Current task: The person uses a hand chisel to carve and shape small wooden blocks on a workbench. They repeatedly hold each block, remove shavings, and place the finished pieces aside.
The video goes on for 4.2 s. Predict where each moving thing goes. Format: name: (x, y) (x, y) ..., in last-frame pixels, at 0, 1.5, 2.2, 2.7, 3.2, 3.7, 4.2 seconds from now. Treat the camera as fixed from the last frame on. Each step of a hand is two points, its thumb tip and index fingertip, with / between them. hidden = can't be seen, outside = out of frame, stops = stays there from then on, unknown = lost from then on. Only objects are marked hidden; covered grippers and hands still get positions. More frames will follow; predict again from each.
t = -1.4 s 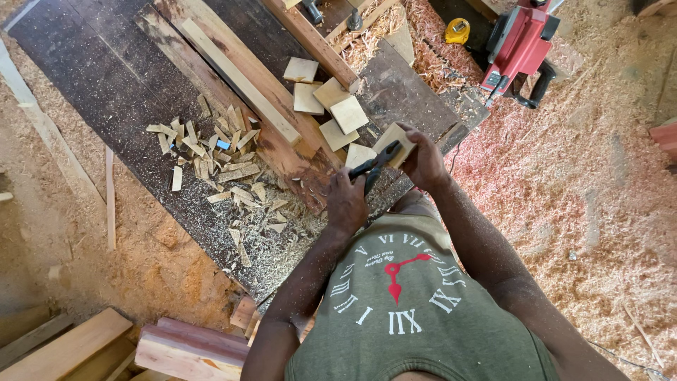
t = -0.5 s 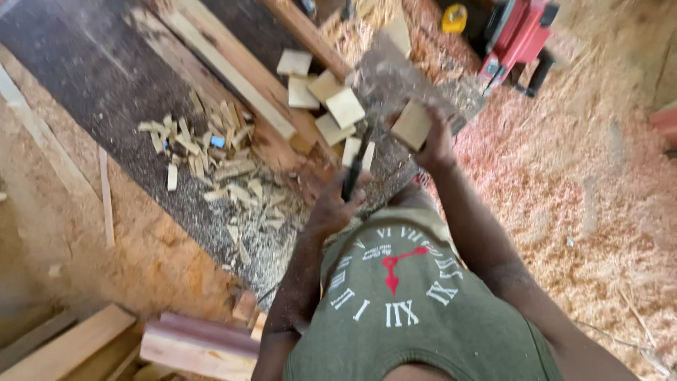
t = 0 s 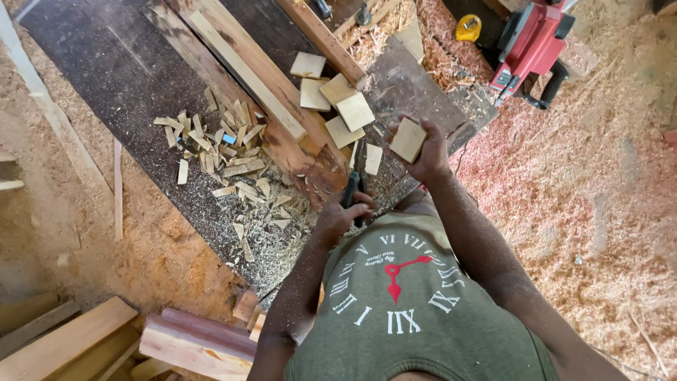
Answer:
pliers with dark blue handles: (354, 180) (384, 152) (348, 161) (302, 200) (300, 198) (336, 196) (368, 157)
small square wooden block: (408, 140) (391, 143) (400, 130) (395, 113) stops
small square wooden block with one dark face: (368, 159) (368, 159) (368, 159) (368, 159) (378, 153) (394, 141) (389, 143)
left hand: (365, 207)/(369, 203) (377, 183)/(373, 166) (346, 197)/(349, 181) (310, 228)/(313, 217) (299, 220)/(293, 215) (337, 225)/(332, 204) (364, 183)/(358, 172)
right hand: (423, 120)/(398, 115) (420, 115)/(382, 122) (403, 117)/(391, 122) (390, 126)/(413, 98) (381, 172)/(393, 143) (403, 149)/(412, 121) (388, 159)/(400, 118)

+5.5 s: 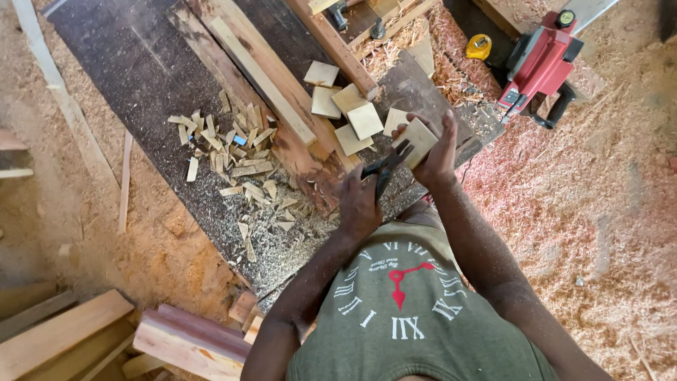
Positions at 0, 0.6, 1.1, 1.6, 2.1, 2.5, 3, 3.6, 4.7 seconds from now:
pliers with dark blue handles: (387, 166) (389, 170) (335, 186) (370, 185) (401, 151) (414, 167) (397, 144) stops
small square wooden block with one dark face: (416, 143) (404, 160) (432, 141) (439, 145) (473, 168) (462, 157) (414, 188) (337, 168) (357, 161)
left hand: (376, 195)/(376, 174) (382, 205)/(386, 203) (326, 210)/(321, 199) (379, 205)/(367, 200) (408, 178)/(396, 160) (415, 190)/(412, 179) (405, 193)/(394, 171) (342, 174)/(321, 162) (478, 94)/(470, 90)
right hand: (450, 115)/(408, 118) (420, 134)/(397, 130) (430, 133)/(427, 131) (443, 134)/(435, 136) (479, 164)/(476, 162) (471, 153)/(467, 153) (421, 181)/(413, 173) (494, 151)/(487, 159) (503, 124)/(485, 140)

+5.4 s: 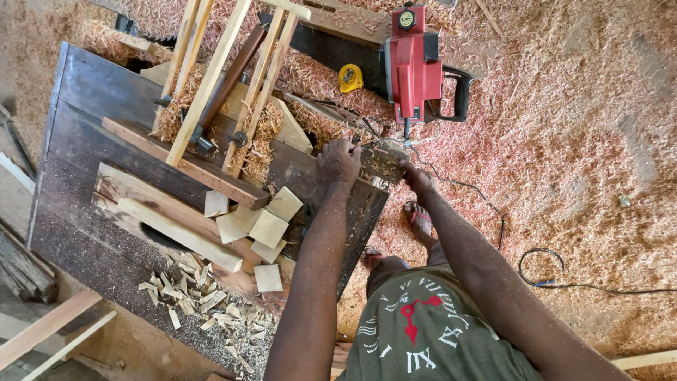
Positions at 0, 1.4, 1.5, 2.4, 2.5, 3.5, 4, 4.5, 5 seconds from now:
small square wooden block with one dark face: (269, 278) (259, 286) (256, 295) (218, 314) (217, 308) (214, 242) (211, 238) (205, 235) (193, 232)
left hand: (360, 148)/(348, 145) (269, 301)/(252, 297) (256, 321)/(255, 306) (207, 347)/(216, 331) (208, 338)/(216, 323) (215, 351)/(223, 344) (208, 363)/(215, 356) (197, 377)/(200, 373) outside
right hand: (399, 161)/(399, 171) (359, 262)/(362, 244) (325, 295)/(319, 275) (218, 337)/(224, 327) (215, 334)/(219, 323) (209, 255)/(216, 252) (208, 249)/(215, 250) (202, 245)/(209, 247) (189, 242)/(195, 244)

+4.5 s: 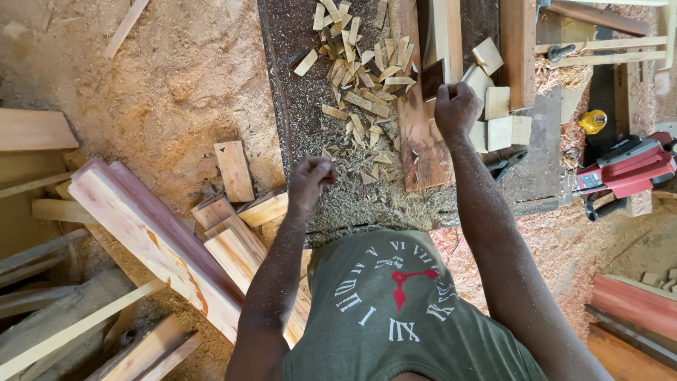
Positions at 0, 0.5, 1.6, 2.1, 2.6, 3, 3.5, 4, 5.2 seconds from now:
small square wooden block with one dark face: (434, 79) (433, 66) (436, 39) (404, 165) (391, 151) (417, 122) (434, 85) (436, 74) (435, 83)
left hand: (327, 164)/(328, 163) (289, 162)/(290, 163) (287, 169)/(286, 171) (349, 175)/(340, 153) (376, 156)/(383, 159) (382, 152)/(384, 151) (354, 160)/(356, 157) (348, 157)/(349, 157) (334, 161)/(334, 158)
right hand: (444, 87)/(447, 97) (443, 73)/(447, 81) (440, 45)/(444, 52) (419, 161)/(420, 157) (406, 165)/(403, 163) (429, 132)/(429, 134) (446, 95)/(451, 98) (446, 84)/(451, 89) (444, 92)/(444, 100)

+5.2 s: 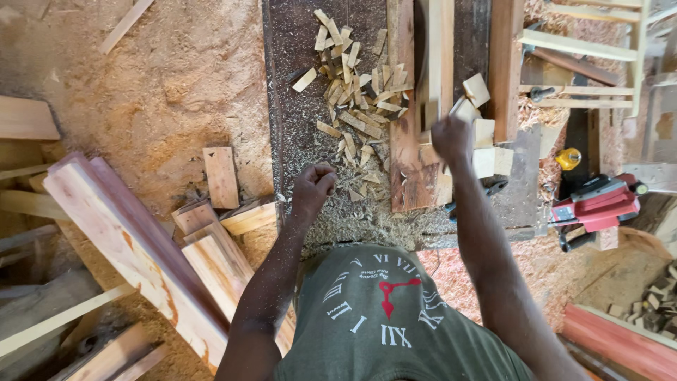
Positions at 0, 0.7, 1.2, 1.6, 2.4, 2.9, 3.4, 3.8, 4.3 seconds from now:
small square wooden block with one dark face: (432, 114) (392, 174) (426, 133) (431, 119) (432, 93) (432, 87) (399, 207) (393, 181) (426, 147)
left hand: (333, 177)/(332, 174) (381, 178)/(386, 180) (376, 182)/(378, 180) (353, 186)/(355, 183) (344, 183)/(344, 180) (341, 183)/(341, 180) (394, 204)/(398, 197) (377, 182)/(383, 181) (378, 184)/(380, 183)
right hand: (439, 124)/(439, 131) (408, 192)/(405, 192) (438, 147)/(440, 152) (440, 130)/(443, 136) (443, 103)/(445, 109) (442, 99)/(446, 102) (413, 195)/(409, 191) (406, 199)/(401, 198) (437, 156)/(439, 159)

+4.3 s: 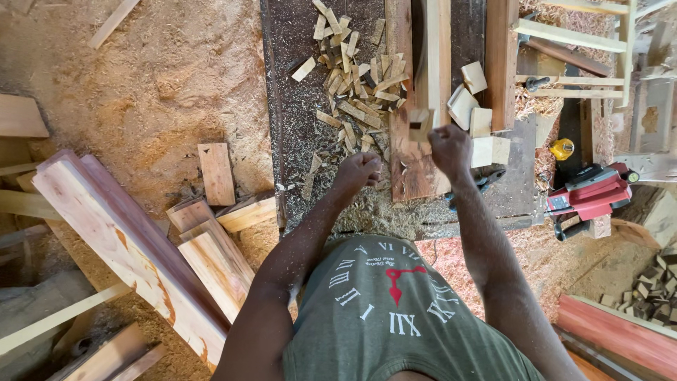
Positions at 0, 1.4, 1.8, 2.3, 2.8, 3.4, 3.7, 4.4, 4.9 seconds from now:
small square wooden block with one dark face: (421, 125) (422, 61) (412, 142) (367, 190) (369, 177) (363, 195) stops
small square wooden block with one dark face: (481, 151) (481, 151) (481, 151) (481, 151) (484, 147) (405, 159) (419, 126) (423, 101) (422, 89)
left hand: (377, 160)/(378, 161) (336, 160)/(337, 158) (349, 162)/(346, 153) (378, 207)/(377, 166) (398, 194)/(387, 167) (396, 169)/(396, 167) (386, 169)/(385, 168) (365, 172)/(364, 169) (359, 172)/(358, 171)
right hand: (433, 132)/(435, 135) (436, 60)/(435, 62) (430, 142)/(430, 147) (462, 156)/(493, 142) (498, 160)/(494, 155) (424, 174)/(422, 172) (432, 135)/(434, 133) (432, 109)/(438, 113) (430, 95)/(437, 100)

